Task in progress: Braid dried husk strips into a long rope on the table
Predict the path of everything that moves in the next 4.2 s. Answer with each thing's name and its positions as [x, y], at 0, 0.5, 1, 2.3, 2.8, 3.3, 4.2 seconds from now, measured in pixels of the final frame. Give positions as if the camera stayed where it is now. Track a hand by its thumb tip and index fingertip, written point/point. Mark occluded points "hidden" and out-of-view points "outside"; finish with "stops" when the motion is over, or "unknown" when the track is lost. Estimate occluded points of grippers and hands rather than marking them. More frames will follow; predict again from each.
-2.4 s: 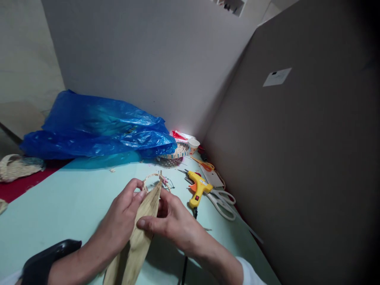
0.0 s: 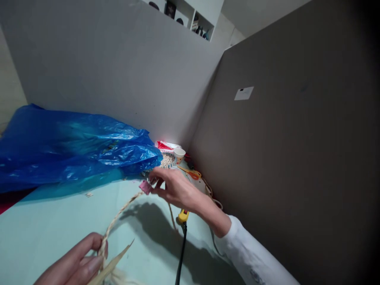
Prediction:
braided husk rope: [114, 222] [124, 210] [127, 209] [135, 213] [135, 214] [136, 217] [134, 216]
pink binder clip: [145, 187] [143, 189] [147, 182] [145, 179] [145, 184] [147, 187] [141, 187]
pale dried husk strip: hidden [119, 245] [121, 243] [125, 249] [126, 251] [126, 253] [127, 257]
right hand: [153, 189]/[150, 186] [150, 188]/[145, 189] [153, 180]/[151, 185] [153, 177]/[148, 182] [154, 185]/[149, 188] [155, 186]/[148, 190] [150, 189]/[143, 194]

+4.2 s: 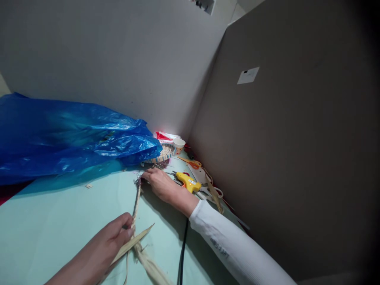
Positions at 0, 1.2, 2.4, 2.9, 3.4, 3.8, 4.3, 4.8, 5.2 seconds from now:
braided husk rope: [136, 206] [136, 203] [138, 206] [144, 201] [146, 203] [150, 205] [149, 209] [144, 211] [141, 214]
pale dried husk strip: [131, 244] [133, 235] [133, 242] [139, 233] [142, 235] [144, 237] [146, 239] [142, 250] [137, 254]
left hand: [142, 226]/[130, 237] [143, 216]/[134, 225] [143, 222]/[138, 227] [149, 215]/[141, 224] unknown
right hand: [150, 179]/[143, 184] [149, 175]/[146, 178] [141, 171]/[139, 175] [146, 171]/[143, 174] [141, 175]/[143, 178] [142, 181]/[138, 185] [147, 182]/[144, 185] [153, 187]/[150, 182] [151, 243]/[150, 238]

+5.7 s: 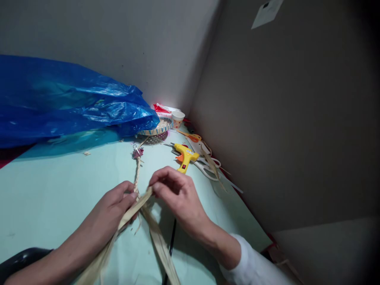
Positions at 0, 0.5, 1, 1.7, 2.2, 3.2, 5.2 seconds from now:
pale dried husk strip: [131, 213] [183, 214] [197, 243] [201, 245] hidden hidden [186, 239]
left hand: [143, 191]/[136, 201] [146, 194]/[135, 203] [148, 195]/[140, 198] [145, 196]/[140, 202] [151, 195]/[142, 199] [146, 198]/[140, 205] [140, 191]/[132, 187]
right hand: [155, 186]/[153, 186] [156, 186]/[153, 169] [144, 199]/[144, 196] [154, 197]/[153, 204] [150, 202]/[149, 206] [140, 219]/[136, 207] [133, 197]/[138, 207]

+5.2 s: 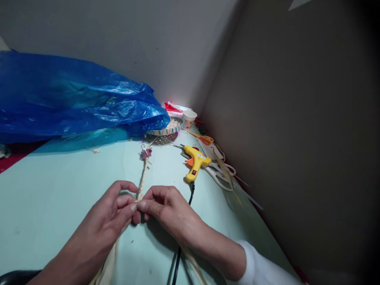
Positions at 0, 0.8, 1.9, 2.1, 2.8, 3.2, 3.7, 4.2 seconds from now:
pale dried husk strip: [193, 263] [185, 281] [184, 269] [189, 263] hidden hidden hidden hidden
left hand: [144, 198]/[136, 191] [141, 210]/[127, 231] [147, 202]/[142, 209] [155, 199]/[147, 209] [152, 211]/[139, 222] [148, 209]/[137, 216] [146, 214]/[141, 208] [143, 212]/[139, 197]
right hand: [136, 204]/[141, 215] [141, 204]/[140, 216] [134, 206]/[142, 208] [139, 205]/[142, 209] [143, 224]/[147, 227] [118, 249]/[129, 246] [133, 218]/[139, 224] [138, 210]/[138, 231]

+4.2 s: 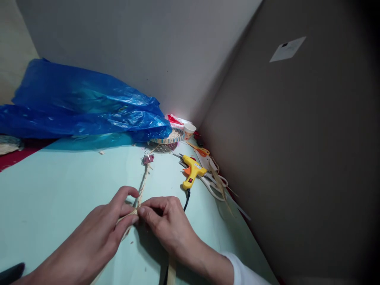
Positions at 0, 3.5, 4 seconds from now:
left hand: [145, 211]/[140, 198] [146, 216]/[128, 232] [142, 223]/[147, 225]
right hand: [140, 208]/[138, 228] [129, 255]/[126, 247] [137, 215]/[135, 230]

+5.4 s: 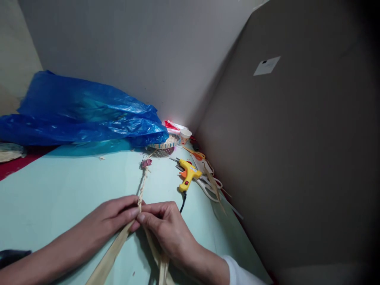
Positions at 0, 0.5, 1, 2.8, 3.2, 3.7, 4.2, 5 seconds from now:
braided husk rope: [142, 188] [140, 191] [140, 190] [140, 193] [141, 193] [140, 197] [138, 196] [139, 194]
left hand: [145, 206]/[136, 216] [146, 217]/[139, 229] [142, 213]/[142, 226] unknown
right hand: [134, 213]/[126, 231] [143, 225]/[137, 234] [127, 252]/[122, 239] [137, 221]/[148, 237] [139, 218]/[126, 242] [140, 234]/[139, 238] [126, 236]/[128, 247] [147, 161]/[146, 165]

